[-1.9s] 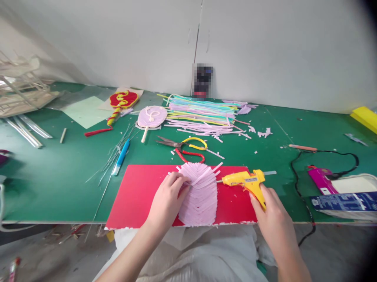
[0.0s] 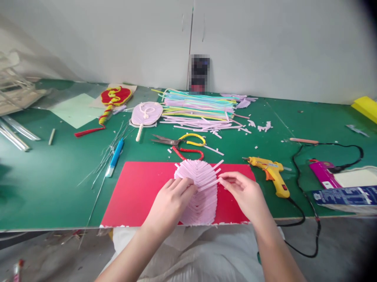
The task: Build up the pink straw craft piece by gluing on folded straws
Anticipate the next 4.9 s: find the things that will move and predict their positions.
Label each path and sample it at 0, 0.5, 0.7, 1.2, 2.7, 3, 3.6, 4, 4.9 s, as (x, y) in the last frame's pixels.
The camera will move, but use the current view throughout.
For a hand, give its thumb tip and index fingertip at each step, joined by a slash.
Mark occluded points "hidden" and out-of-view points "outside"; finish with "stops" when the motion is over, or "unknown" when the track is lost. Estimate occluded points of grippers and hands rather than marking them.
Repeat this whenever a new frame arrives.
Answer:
left hand: (191, 191)/(196, 193) (193, 207)/(195, 187) (192, 209)/(193, 186) (193, 213)/(198, 191) unknown
right hand: (222, 180)/(220, 178) (221, 178)/(220, 178) (221, 178)/(220, 178) (221, 179)/(221, 179) (224, 190)/(216, 178) (218, 200)/(217, 179) (215, 200)/(216, 179) (211, 207)/(207, 187) (211, 208)/(208, 186)

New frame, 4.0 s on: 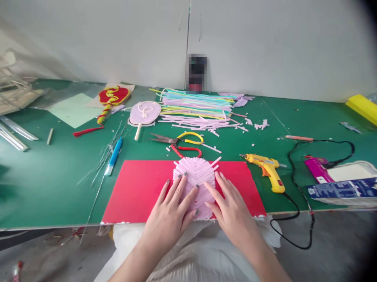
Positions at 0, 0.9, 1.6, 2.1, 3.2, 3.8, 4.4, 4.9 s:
left hand: (193, 209)/(197, 188) (195, 208)/(197, 188) (195, 208)/(197, 188) (196, 209)/(198, 189) (194, 206)/(198, 189) (195, 207)/(198, 189) (194, 206)/(198, 188) (173, 179)/(177, 169)
right hand: (208, 202)/(205, 183) (209, 203)/(206, 183) (208, 203)/(208, 181) (209, 203)/(207, 182) (208, 203)/(209, 180) (209, 202)/(209, 181) (209, 203)/(204, 184) (235, 192)/(231, 180)

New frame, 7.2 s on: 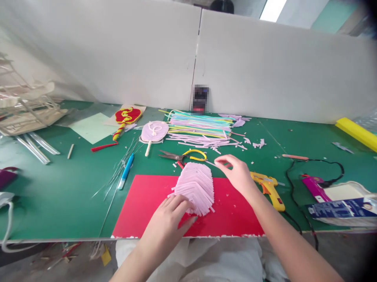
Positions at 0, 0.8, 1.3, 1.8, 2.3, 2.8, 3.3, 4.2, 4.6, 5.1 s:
yellow hot glue gun: (267, 184) (267, 184) (276, 177) (270, 173) (248, 171) (226, 172) (225, 172) (226, 173) (226, 174) (232, 177)
pink leaf-shaped straw craft piece: (195, 189) (196, 185) (197, 183) (194, 183) (199, 182) stops
left hand: (191, 217)/(194, 215) (199, 203)/(205, 198) (200, 184)/(202, 187) (208, 193)/(213, 197) (206, 177)/(207, 180) (203, 171)/(202, 174) stops
right hand: (217, 163)/(216, 163) (259, 189)/(270, 194) (266, 186)/(281, 187) (260, 183)/(276, 180) (244, 184)/(255, 176) (230, 185)/(233, 177) (229, 186)/(230, 177) (230, 186)/(230, 179) (230, 188)/(231, 179) (237, 191)/(237, 183)

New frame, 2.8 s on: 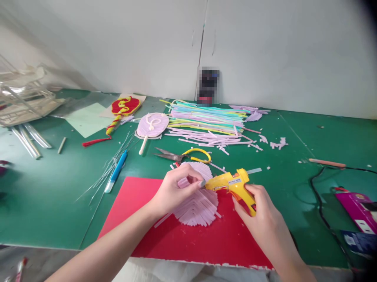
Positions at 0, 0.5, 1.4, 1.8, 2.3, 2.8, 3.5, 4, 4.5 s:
yellow hot glue gun: (234, 183) (232, 182) (233, 183) (234, 185) (241, 190) (246, 193) (254, 200) (258, 203) (274, 202)
left hand: (203, 182)/(202, 185) (205, 182)/(204, 186) (206, 183)/(204, 187) (205, 183)/(202, 187) (205, 183)/(202, 187) (204, 183)/(203, 187) (204, 183)/(203, 187) (204, 184)/(203, 187) (207, 189)/(207, 193)
right hand: (238, 199)/(243, 188) (237, 199)/(239, 188) (238, 201)/(239, 190) (238, 202)/(240, 191) (247, 208)/(248, 197) (253, 213)/(253, 202) (260, 220)/(260, 208) (265, 224)/(265, 211) (270, 219)/(282, 208)

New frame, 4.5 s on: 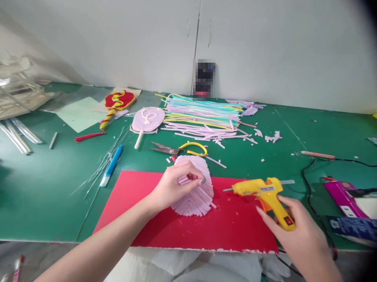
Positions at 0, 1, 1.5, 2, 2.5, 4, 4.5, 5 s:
yellow hot glue gun: (266, 192) (279, 181) stops
left hand: (202, 180)/(201, 184) (199, 220)/(196, 193) (197, 218)/(195, 192) (195, 213)/(195, 191) (194, 211)/(196, 190) (198, 207)/(198, 186) (199, 211)/(199, 188) (197, 210)/(199, 189)
right hand: (262, 207)/(274, 197) (215, 197)/(212, 189) (217, 196)/(211, 193) (216, 196)/(208, 191) (216, 200)/(209, 193) (218, 204)/(210, 194) (219, 204)/(210, 194) (224, 208)/(213, 196)

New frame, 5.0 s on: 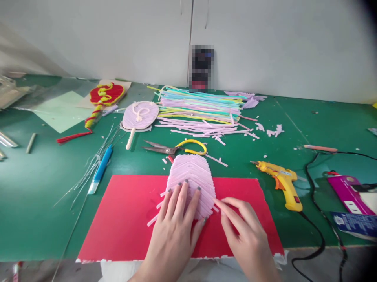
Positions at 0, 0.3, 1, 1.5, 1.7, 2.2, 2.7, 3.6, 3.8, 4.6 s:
pink leaf-shaped straw craft piece: (190, 187) (190, 187) (190, 187) (191, 188) (190, 188) (186, 191) (185, 191) (191, 182) stops
left hand: (198, 215)/(199, 192) (197, 215)/(199, 193) (197, 214)/(199, 192) (198, 215)/(200, 192) (200, 219)/(199, 193) (193, 231)/(183, 199) (183, 230)/(180, 200) (171, 198)/(170, 176) (169, 193)/(169, 173) (162, 153)/(170, 150)
right hand: (227, 212)/(215, 200) (226, 213)/(214, 202) (214, 226)/(208, 206) (212, 228)/(207, 204) (211, 224)/(208, 200) (190, 211)/(186, 187) (194, 202)/(187, 180) (207, 165)/(208, 150) (210, 161)/(209, 150) (211, 152)/(205, 152)

